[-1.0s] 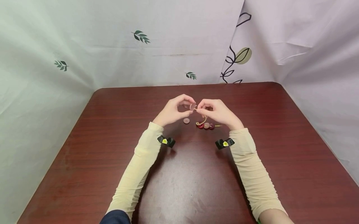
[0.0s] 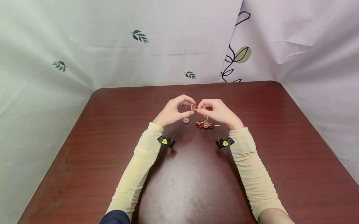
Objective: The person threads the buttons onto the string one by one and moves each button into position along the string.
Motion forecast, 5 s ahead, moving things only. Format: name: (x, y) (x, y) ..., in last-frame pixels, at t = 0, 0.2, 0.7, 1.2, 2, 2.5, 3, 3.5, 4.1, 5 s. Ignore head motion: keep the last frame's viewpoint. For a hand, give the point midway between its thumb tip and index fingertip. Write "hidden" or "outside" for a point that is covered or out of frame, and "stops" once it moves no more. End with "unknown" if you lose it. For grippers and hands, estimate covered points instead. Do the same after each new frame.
pale pink button: (194, 108) (194, 107) (194, 108) (195, 108) (196, 109) (196, 110) (196, 110) (195, 108) (194, 112) (195, 115)
left hand: (192, 108) (192, 108) (193, 108) (193, 109) (193, 113) (193, 110) (192, 110) (189, 105) (185, 104) (184, 101)

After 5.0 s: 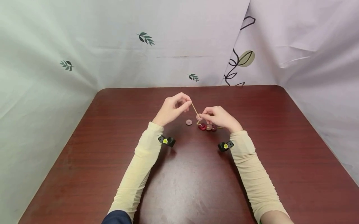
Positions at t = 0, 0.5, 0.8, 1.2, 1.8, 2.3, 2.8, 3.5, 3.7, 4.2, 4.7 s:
yellow string with threaded buttons: (199, 124) (200, 124) (202, 125) (202, 125) (199, 124) (199, 123) (204, 122) (207, 122) stops
pale pink button: (199, 117) (200, 119) (201, 120) (202, 122) (201, 127) stops
left hand: (189, 103) (188, 102) (187, 101) (184, 99) (188, 101) (190, 102) (190, 102) (190, 124) (190, 124) (191, 125) (193, 121)
right hand: (200, 118) (201, 120) (202, 121) (203, 123) (204, 115) (190, 103) (199, 106) (201, 107) stops

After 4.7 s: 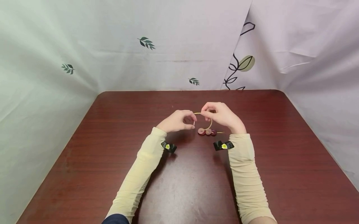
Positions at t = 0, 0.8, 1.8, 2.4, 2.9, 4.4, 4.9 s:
yellow string with threaded buttons: (208, 128) (209, 128) (209, 129) (209, 131) (206, 132) (197, 130) (201, 128)
pale pink button: (194, 124) (193, 116) (194, 117) (195, 117) (196, 116) (198, 117) (198, 122)
left hand: (193, 125) (192, 118) (193, 118) (195, 117) (195, 117) (188, 108) (185, 106)
right hand: (201, 114) (202, 115) (198, 119) (197, 117) (195, 117) (199, 118) (200, 123)

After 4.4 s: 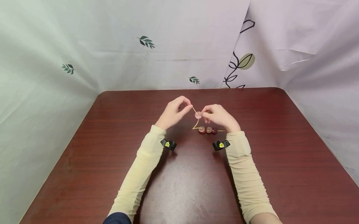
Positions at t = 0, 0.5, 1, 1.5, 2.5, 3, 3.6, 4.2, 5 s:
pale pink button: (198, 115) (199, 120) (199, 124) (199, 125) (198, 129) (198, 129) (197, 130) (204, 128) (194, 132)
left hand: (189, 106) (185, 104) (182, 102) (180, 101) (177, 100) (174, 106) (173, 116) (177, 123) (178, 126)
right hand: (199, 116) (201, 122) (201, 125) (202, 125) (210, 126) (222, 133) (214, 120) (210, 96) (218, 87)

